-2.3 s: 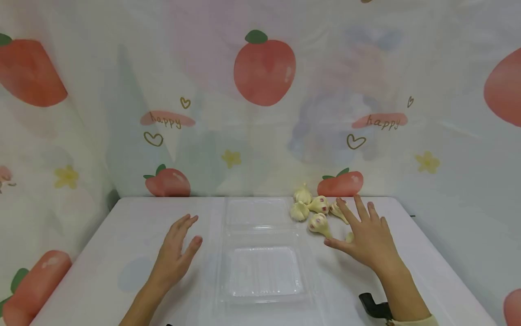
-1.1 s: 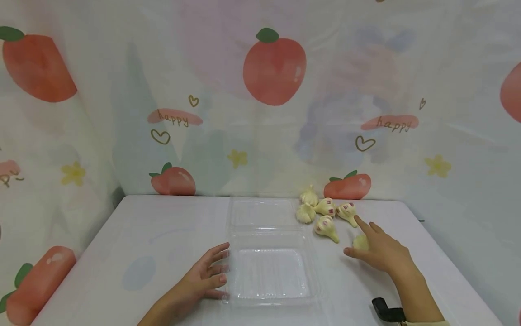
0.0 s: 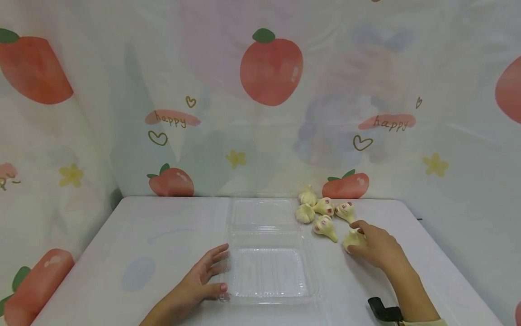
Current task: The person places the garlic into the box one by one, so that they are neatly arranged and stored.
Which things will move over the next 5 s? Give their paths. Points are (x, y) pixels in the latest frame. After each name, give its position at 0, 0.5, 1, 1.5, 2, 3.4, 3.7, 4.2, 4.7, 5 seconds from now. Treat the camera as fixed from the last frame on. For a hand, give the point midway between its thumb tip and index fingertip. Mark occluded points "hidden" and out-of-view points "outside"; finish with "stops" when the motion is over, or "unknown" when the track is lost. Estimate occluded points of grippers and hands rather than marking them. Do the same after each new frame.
garlic bulb: (354, 241) (347, 236) (335, 235) (327, 236) (316, 239) (281, 234) (273, 243) (266, 253) (259, 263) (254, 268)
right hand: (356, 237) (349, 231) (339, 232) (329, 234) (319, 239) (285, 234) (276, 243) (270, 253) (263, 261) (258, 265)

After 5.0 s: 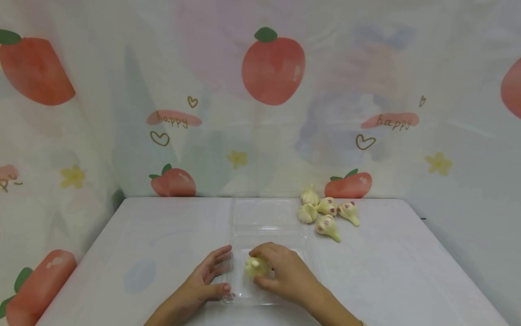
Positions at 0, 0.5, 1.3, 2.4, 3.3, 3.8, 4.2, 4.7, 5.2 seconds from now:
garlic bulb: (257, 268) (251, 276) (244, 285) stops
right hand: (261, 266) (255, 276) (251, 280) (275, 246) (298, 228) (306, 224) (310, 221) (319, 218) (324, 217)

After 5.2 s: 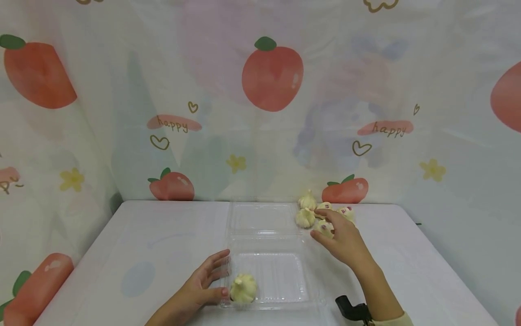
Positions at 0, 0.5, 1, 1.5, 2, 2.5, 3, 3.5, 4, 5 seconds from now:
garlic bulb: (324, 229) (324, 229) (323, 229) (323, 229) (323, 230) (323, 236) (320, 239) (322, 237) (319, 238) (318, 231)
right hand: (321, 221) (326, 223) (327, 224) (329, 226) (328, 226) (326, 233) (325, 239) (329, 234) (327, 236) (323, 230)

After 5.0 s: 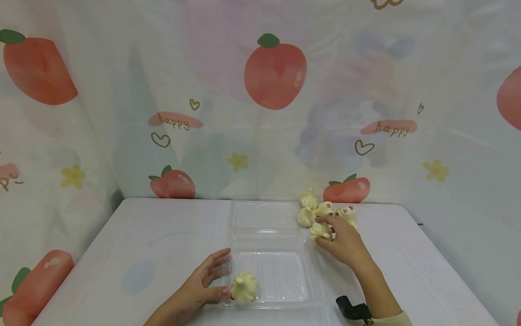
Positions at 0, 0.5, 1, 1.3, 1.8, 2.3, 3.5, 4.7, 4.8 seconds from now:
garlic bulb: (321, 232) (321, 228) (317, 227) (312, 228) (304, 232) (296, 238) (278, 253) (267, 266) (267, 266)
right hand: (325, 229) (325, 226) (322, 224) (317, 226) (307, 232) (300, 236) (281, 253) (271, 263) (271, 263)

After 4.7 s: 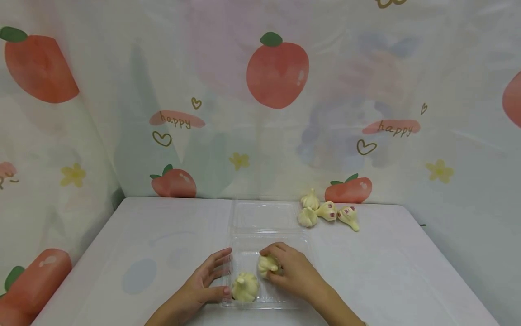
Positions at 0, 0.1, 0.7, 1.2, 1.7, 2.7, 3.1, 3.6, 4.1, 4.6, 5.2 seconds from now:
garlic bulb: (269, 265) (268, 265) (267, 265) (250, 261) (246, 260) stops
right hand: (272, 263) (272, 263) (279, 262) (269, 263) (266, 267) (314, 230) (319, 220) (318, 215) (317, 212) (314, 213) (314, 219)

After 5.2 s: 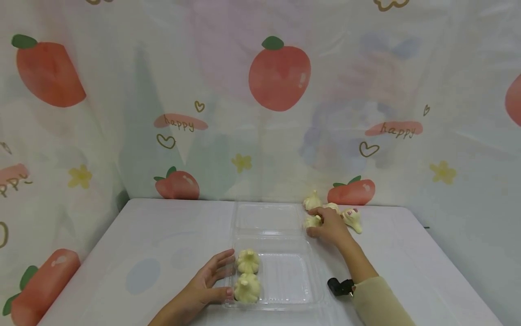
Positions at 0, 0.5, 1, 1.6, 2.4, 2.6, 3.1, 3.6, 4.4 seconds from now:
garlic bulb: (313, 223) (317, 231) (321, 231) (323, 223) (316, 223) (311, 225) (298, 231) (290, 237) (269, 255)
right hand: (317, 221) (323, 229) (325, 226) (329, 221) (321, 220) (316, 222) (304, 229) (295, 234) (272, 254)

